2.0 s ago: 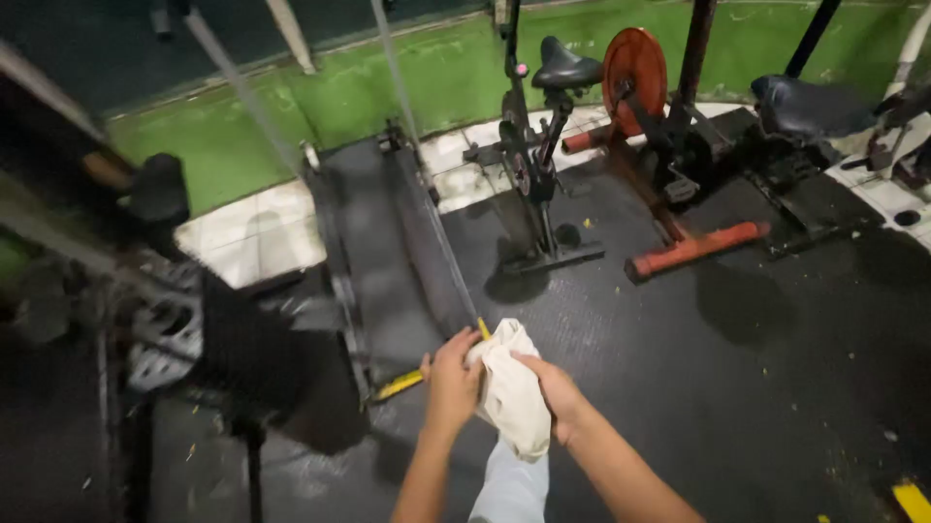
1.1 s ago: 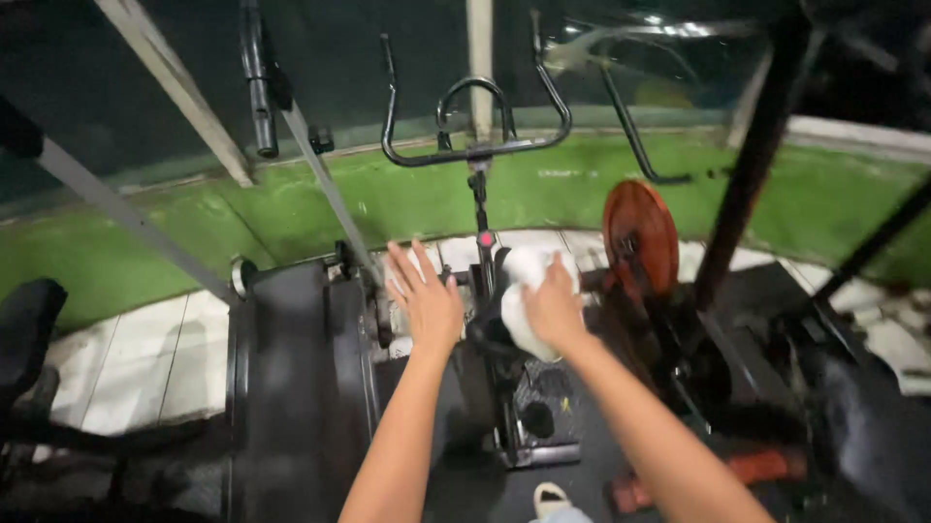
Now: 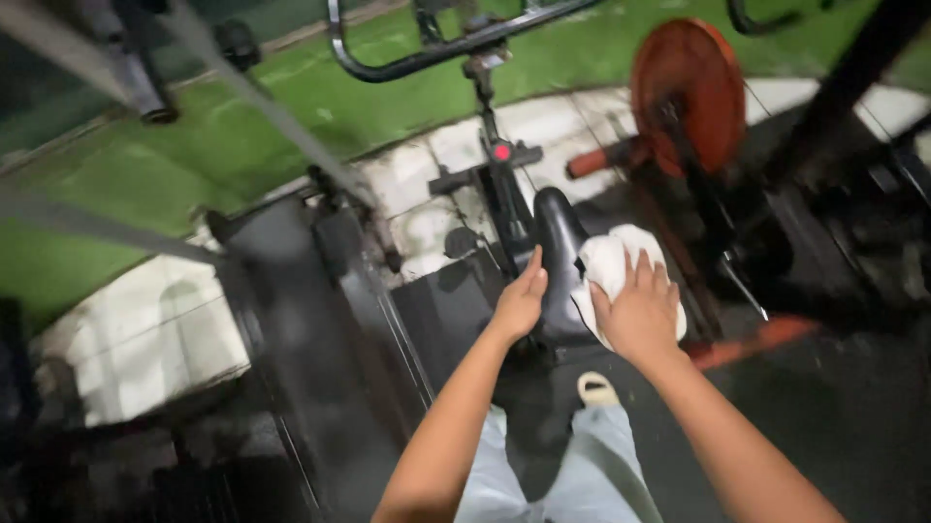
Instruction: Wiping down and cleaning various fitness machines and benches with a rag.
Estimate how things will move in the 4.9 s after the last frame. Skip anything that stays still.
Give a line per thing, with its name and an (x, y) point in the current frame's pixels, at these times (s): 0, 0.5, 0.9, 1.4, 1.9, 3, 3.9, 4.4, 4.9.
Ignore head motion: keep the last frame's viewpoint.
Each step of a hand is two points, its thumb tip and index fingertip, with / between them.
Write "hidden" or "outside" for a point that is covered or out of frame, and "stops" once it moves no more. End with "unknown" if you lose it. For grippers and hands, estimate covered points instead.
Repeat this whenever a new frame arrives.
white cleaning rag: (623, 276) (572, 241) (619, 244) (620, 195) (446, 40) (496, 6) (614, 105) outside (684, 44)
left hand: (543, 272)/(538, 246) (549, 295)/(548, 285) (554, 208)/(542, 174) (497, 42)/(465, 4) (446, 96)/(464, 83) (471, 59)/(462, 42) (562, 124)/(573, 77) (563, 151)/(571, 95) (575, 132)/(571, 88)
right hand: (592, 291)/(630, 247) (545, 238)/(585, 202) (591, 258)/(619, 209) (630, 181)/(651, 174) (426, 99)/(422, 49) (472, 31)/outside (621, 72)/(661, 86) outside (667, 30)/(701, 27)

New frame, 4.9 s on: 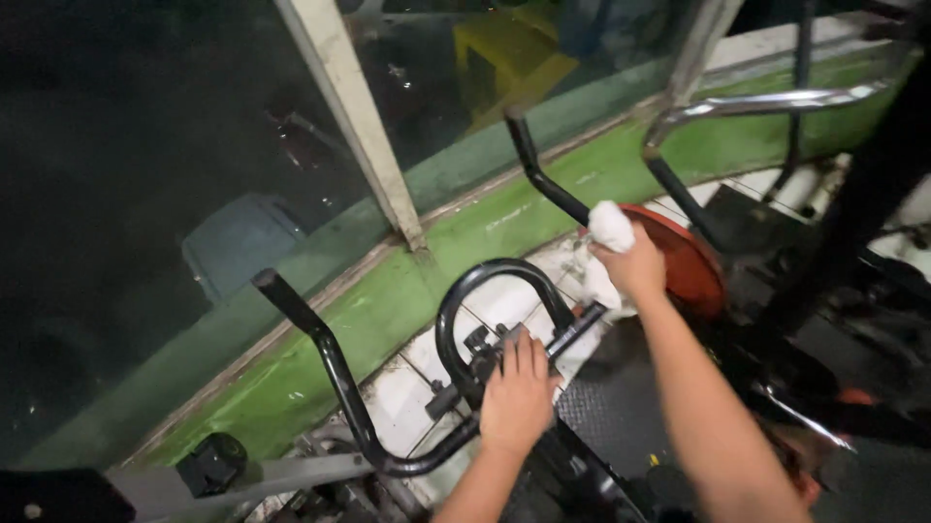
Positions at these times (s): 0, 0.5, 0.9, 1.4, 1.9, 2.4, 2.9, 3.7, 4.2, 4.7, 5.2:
white cleaning rag: (611, 250) (618, 355) (431, 404) (382, 398) (341, 348) (622, 466) outside outside outside outside outside
left hand: (559, 380)/(533, 338) (508, 383)/(522, 353) (363, 382)/(417, 361) (377, 402)/(416, 379) (386, 415)/(432, 390) (399, 463)/(446, 432) outside outside outside outside outside
right hand: (590, 245)/(616, 231) (605, 362)/(631, 342) (389, 445)/(402, 384) (363, 411)/(373, 335) (341, 365)/(332, 283) (624, 502)/(608, 440) outside outside outside outside outside

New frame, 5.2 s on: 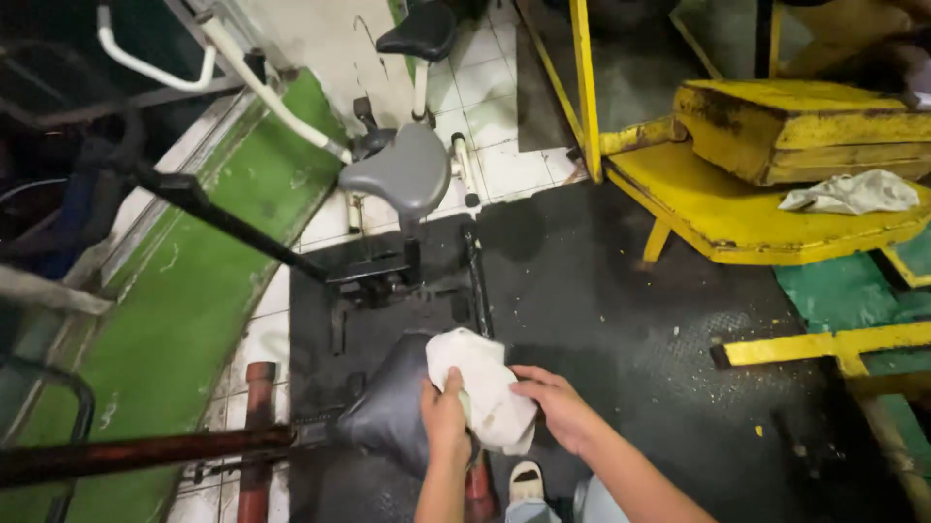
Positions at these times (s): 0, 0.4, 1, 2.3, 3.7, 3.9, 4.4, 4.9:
white cleaning rag: (483, 386) (526, 262) (511, 130) (416, 20) (392, 44) (384, 44) (405, 12) (396, 37)
left hand: (457, 366)/(442, 356) (505, 234)/(490, 237) (490, 127)/(482, 133) (431, 7)/(406, 24) (380, 10)/(367, 43) (381, 16)/(370, 46) (419, 1)/(404, 15) (395, 10)/(373, 29)
right hand: (514, 381)/(505, 365) (543, 249)/(535, 251) (524, 107)/(517, 106) (405, 20)/(398, 10) (368, 56)/(377, 61) (364, 46)/(346, 46) (406, 1)/outside (376, 34)/(383, 40)

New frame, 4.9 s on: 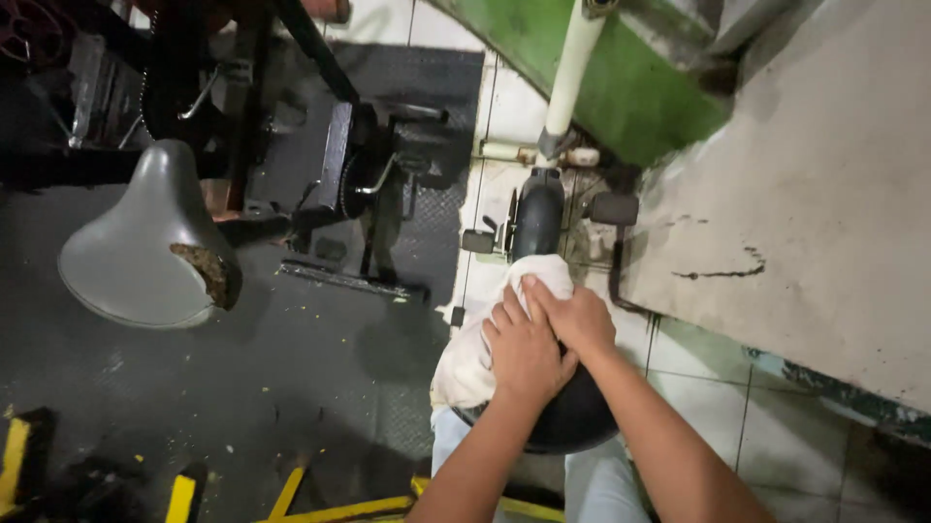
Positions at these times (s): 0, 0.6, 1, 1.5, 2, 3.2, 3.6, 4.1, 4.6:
white cleaning rag: (502, 331) (548, 295) (554, 434) (523, 345) (526, 333) (557, 280) (680, 60) outside outside
left hand: (572, 354)/(522, 283) (556, 340)/(532, 277) (528, 478)/(549, 446) (573, 370)/(499, 330) (521, 352)/(478, 351) (593, 329)/(574, 292) (555, 218)/(558, 200) outside outside
right hand: (529, 287)/(562, 299) (572, 290)/(575, 299) (585, 473)/(608, 417) (562, 344)/(582, 294) (564, 372)/(586, 318) (582, 292)/(566, 264) (725, 39)/(733, 5) outside outside

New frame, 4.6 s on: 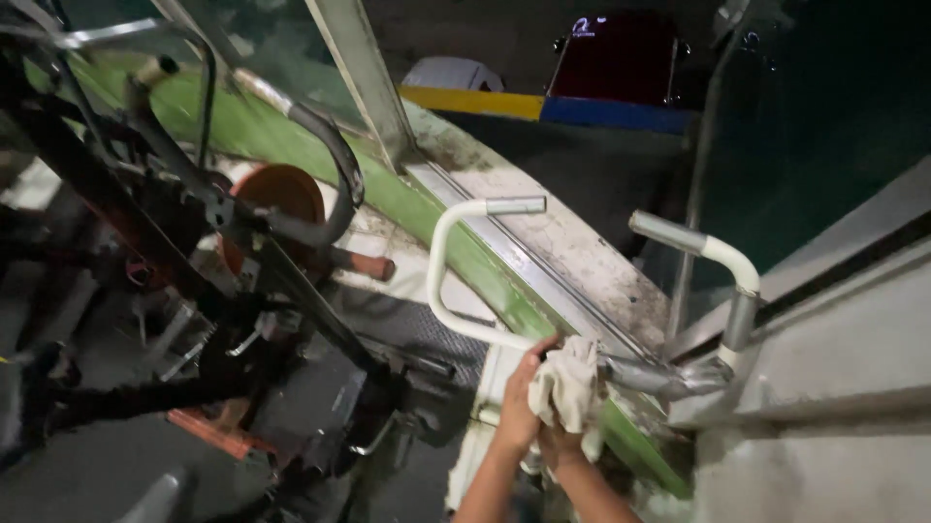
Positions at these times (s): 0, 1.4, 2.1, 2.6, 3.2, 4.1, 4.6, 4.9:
white cleaning rag: (569, 385) (511, 197) (457, 228) (461, 201) (490, 204) (484, 317) (505, 316) (593, 320)
left hand: (531, 357)/(556, 340) (542, 218)/(527, 172) (470, 242)/(441, 247) (488, 211)/(463, 197) (491, 210)/(462, 198) (516, 305)/(539, 310) (526, 325)/(517, 321) (639, 370)/(597, 302)
right hand: (553, 389)/(587, 365) (624, 225)/(672, 233) (644, 205)/(682, 223) (666, 203)/(692, 222) (663, 196)/(694, 223) (675, 217)/(696, 233) (694, 227)/(705, 239) (631, 293)/(645, 254)

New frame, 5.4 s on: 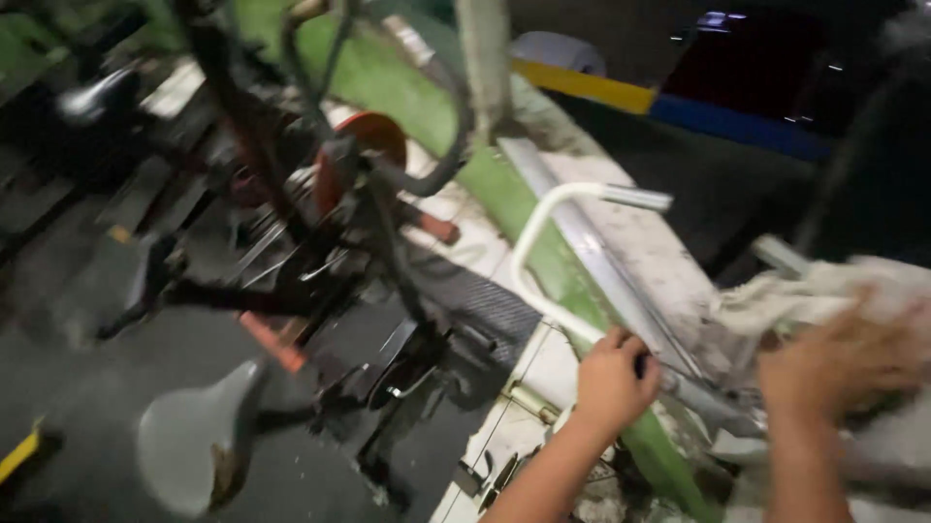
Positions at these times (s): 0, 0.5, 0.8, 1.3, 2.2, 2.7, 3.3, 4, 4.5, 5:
white cleaning rag: (822, 305) (827, 287) (758, 405) (589, 451) outside outside outside (545, 443) (555, 427) (645, 389)
left hand: (654, 359)/(647, 352) (646, 354)/(640, 347) (648, 361)/(638, 353) (414, 445)/(414, 436) outside/(332, 520) (276, 495)/(293, 482) (290, 386)/(308, 382) (414, 307)/(424, 302) (520, 355)/(533, 349) (651, 281)/(666, 279)
right hand: (784, 327)/(862, 294) (813, 313)/(828, 272) (716, 407)/(723, 376) (615, 461)/(627, 430) outside outside outside (579, 412)/(608, 431) (589, 376)/(591, 407) (635, 399)/(643, 395)

